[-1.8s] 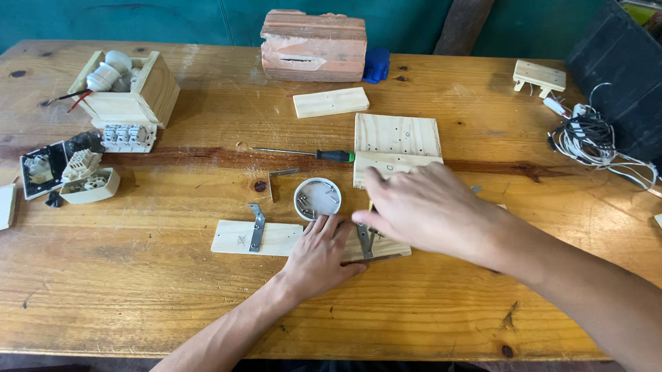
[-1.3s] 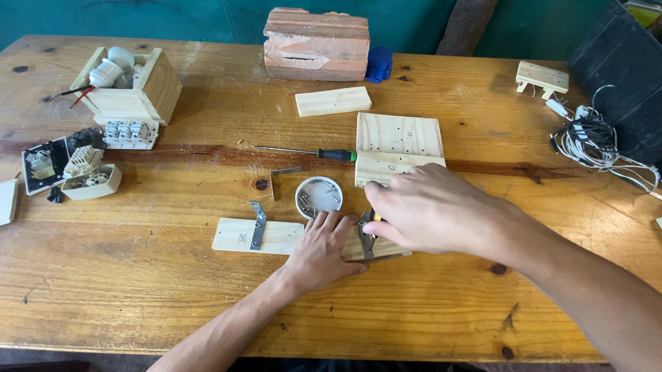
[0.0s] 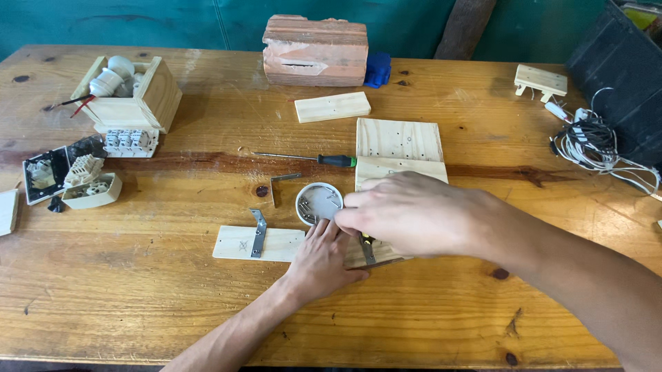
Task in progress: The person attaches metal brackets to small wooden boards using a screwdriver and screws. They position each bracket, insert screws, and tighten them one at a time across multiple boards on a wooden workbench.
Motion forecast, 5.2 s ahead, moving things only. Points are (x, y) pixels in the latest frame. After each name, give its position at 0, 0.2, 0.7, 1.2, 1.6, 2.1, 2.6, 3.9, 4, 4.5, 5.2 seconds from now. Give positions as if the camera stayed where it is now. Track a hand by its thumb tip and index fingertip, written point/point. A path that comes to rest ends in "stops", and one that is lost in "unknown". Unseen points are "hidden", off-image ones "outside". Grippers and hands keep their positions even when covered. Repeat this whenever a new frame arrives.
yellow and black screwdriver: (366, 238) (363, 226) (380, 240) (397, 253) (421, 269) (403, 238) (390, 242) (386, 249) (387, 237) (395, 232) (406, 245)
X-marked wooden board with metal bracket: (368, 251) (368, 249) (368, 251) (362, 251) (359, 262) (333, 213) (330, 211) (359, 265) (360, 267) (361, 262) (362, 260)
left hand: (367, 278)/(352, 236) (364, 278)/(354, 232) (365, 281)/(352, 238) (372, 285)/(355, 229) (367, 262)/(350, 250) (337, 214)/(321, 204) (333, 215)/(324, 203) (372, 252)/(371, 232) (372, 253)/(373, 240) stops
right hand: (379, 227)/(359, 227) (370, 218)/(360, 217) (352, 197)/(365, 192) (400, 267)/(405, 244) (444, 283)/(431, 255) (426, 253)/(418, 230) (425, 259)/(403, 246) (409, 227)/(407, 241) (403, 221)/(405, 235) (403, 241)/(419, 226) (417, 250)/(433, 238)

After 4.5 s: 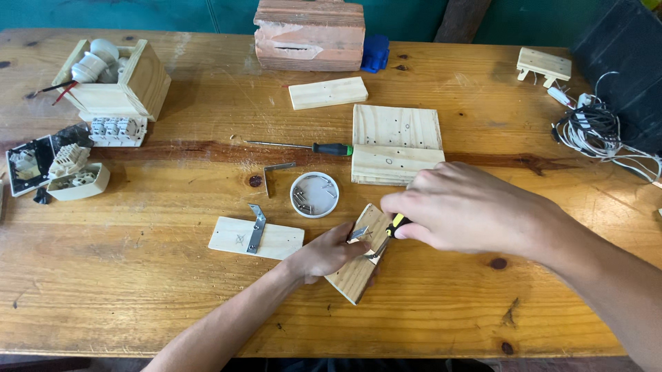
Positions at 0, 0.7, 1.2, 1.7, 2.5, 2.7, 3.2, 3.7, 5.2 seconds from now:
yellow and black screwdriver: (394, 225) (405, 238) (407, 244) (408, 245) (406, 248) (412, 246) (457, 204) (417, 206) (385, 225)
left hand: (371, 243)/(372, 235) (372, 242)/(372, 235) (370, 243)/(370, 237) (370, 241)/(370, 234) (369, 243)/(368, 240) (369, 242)/(369, 239) (361, 246)/(368, 237) (362, 262)/(371, 245) (357, 241)/(360, 225)
right hand: (402, 235)/(418, 219) (416, 244)/(433, 232) (418, 252)/(431, 245) (416, 254)/(436, 248) (413, 254)/(436, 253) (413, 250)/(437, 251) (464, 217)/(475, 215) (402, 215)/(391, 197) (373, 232)/(373, 227)

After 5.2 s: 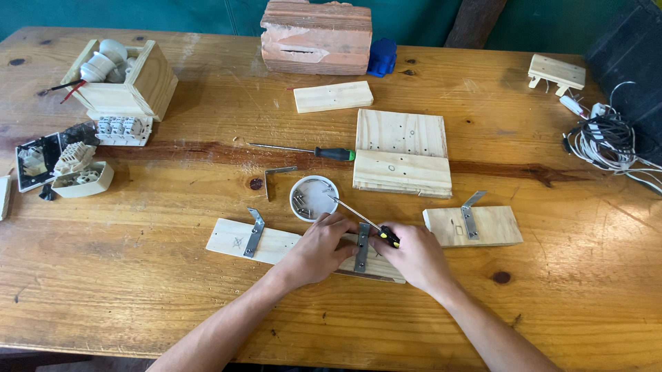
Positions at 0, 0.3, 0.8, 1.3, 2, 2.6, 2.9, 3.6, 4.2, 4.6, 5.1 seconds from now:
yellow and black screwdriver: (384, 234) (387, 233) (399, 225) (398, 212) (402, 229) (401, 230) (400, 230) (418, 223) (435, 245) (373, 227) (368, 226)
left hand: (355, 249)/(359, 232) (354, 249)/(359, 232) (354, 250)/(357, 233) (328, 207)/(333, 197) (332, 208)/(330, 207) (359, 247)/(360, 243) (358, 246)/(360, 242) (354, 245)/(354, 239) (366, 255)/(358, 224) stops
right hand: (372, 240)/(372, 235) (373, 239)/(370, 234) (384, 229)/(375, 224) (388, 220)/(384, 217) (384, 264)/(402, 241) (384, 263)/(399, 242) (384, 263)/(398, 242) (415, 245)/(420, 234) (446, 254)/(431, 241) (389, 228)/(373, 228) (392, 226)/(380, 229)

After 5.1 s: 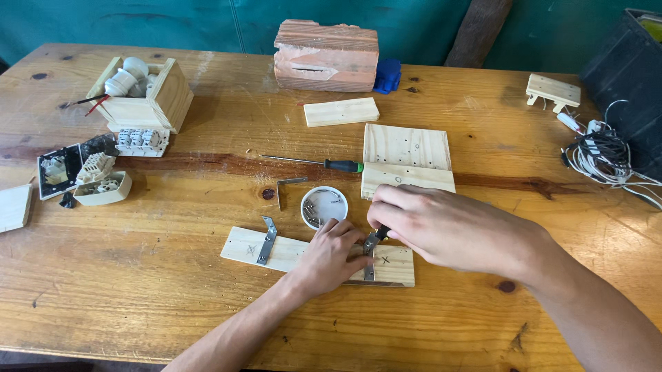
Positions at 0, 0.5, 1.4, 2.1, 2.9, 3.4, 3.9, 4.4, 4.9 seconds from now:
yellow and black screwdriver: (381, 232) (380, 230) (381, 224) (388, 213) (388, 219) (381, 231) (380, 218) (380, 222) (383, 225)
left hand: (376, 261)/(365, 238) (374, 260)/(366, 238) (397, 242)/(371, 227) (395, 246)/(379, 222) (382, 240)/(379, 227) (391, 249)/(375, 230) (391, 250)/(376, 227) (387, 253)/(376, 228) (385, 251)/(375, 234)
right hand: (403, 232)/(392, 235) (403, 230)/(393, 234) (387, 237)/(390, 229) (378, 227)/(410, 210) (370, 240)/(407, 206) (366, 229)/(407, 211) (373, 228)/(402, 213) (372, 238)/(398, 220) (386, 242)/(405, 230)

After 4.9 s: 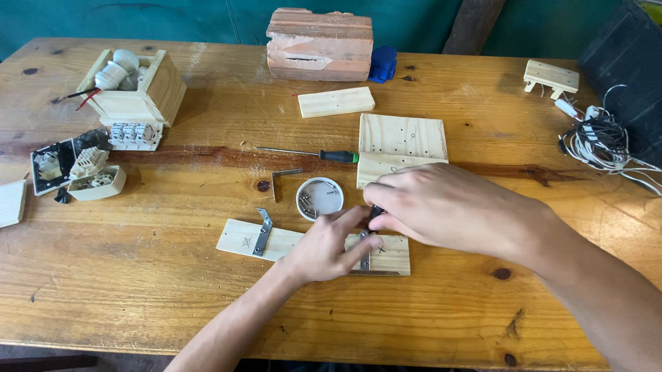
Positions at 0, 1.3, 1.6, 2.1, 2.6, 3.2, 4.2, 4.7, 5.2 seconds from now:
left hand: (378, 240)/(368, 224) (375, 231)/(381, 221) (381, 234)/(376, 224) (375, 233)/(372, 226) (380, 232)/(356, 226) (386, 236)/(382, 223) (374, 234)/(365, 226) (384, 231)/(379, 221) (378, 231)/(359, 227)
right hand: (378, 230)/(396, 218) (389, 232)/(399, 221) (361, 227)/(400, 215) (391, 225)/(389, 216) (356, 223)/(408, 219) (380, 234)/(409, 217) (377, 226)/(369, 203) (362, 208)/(386, 184) (368, 231)/(359, 197)

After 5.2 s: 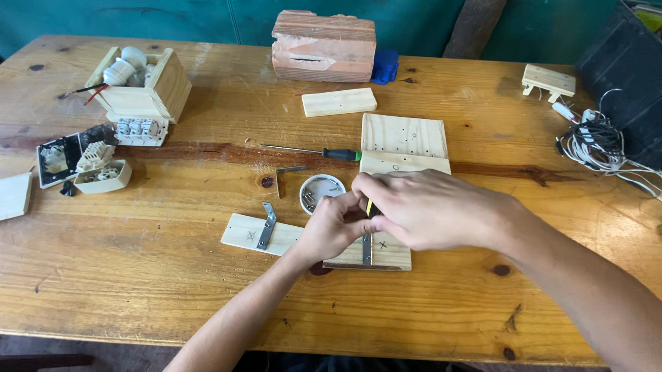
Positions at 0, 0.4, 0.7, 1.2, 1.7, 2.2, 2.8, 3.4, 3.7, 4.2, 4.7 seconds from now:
yellow and black screwdriver: (371, 209) (370, 196) (369, 201) (379, 223) (380, 218) (365, 206) (360, 208) (356, 211) (365, 195) (376, 200) (452, 188)
left hand: (381, 225)/(363, 221) (374, 218)/(365, 221) (381, 227)/(371, 217) (386, 240)/(380, 228) (384, 225)/(384, 233) (376, 232)/(380, 207) (382, 230)/(363, 224) (369, 225)/(358, 219) (372, 216)/(361, 212) (376, 217)/(374, 208) (345, 246)/(360, 223)
right hand: (373, 221)/(365, 190) (373, 208)/(368, 190) (358, 207)/(377, 188) (379, 232)/(380, 217) (395, 218)/(390, 217) (362, 210)/(376, 206) (359, 207)/(395, 213) (369, 218)/(353, 196) (368, 206)/(361, 184) (370, 204)/(380, 174) (468, 186)/(463, 182)

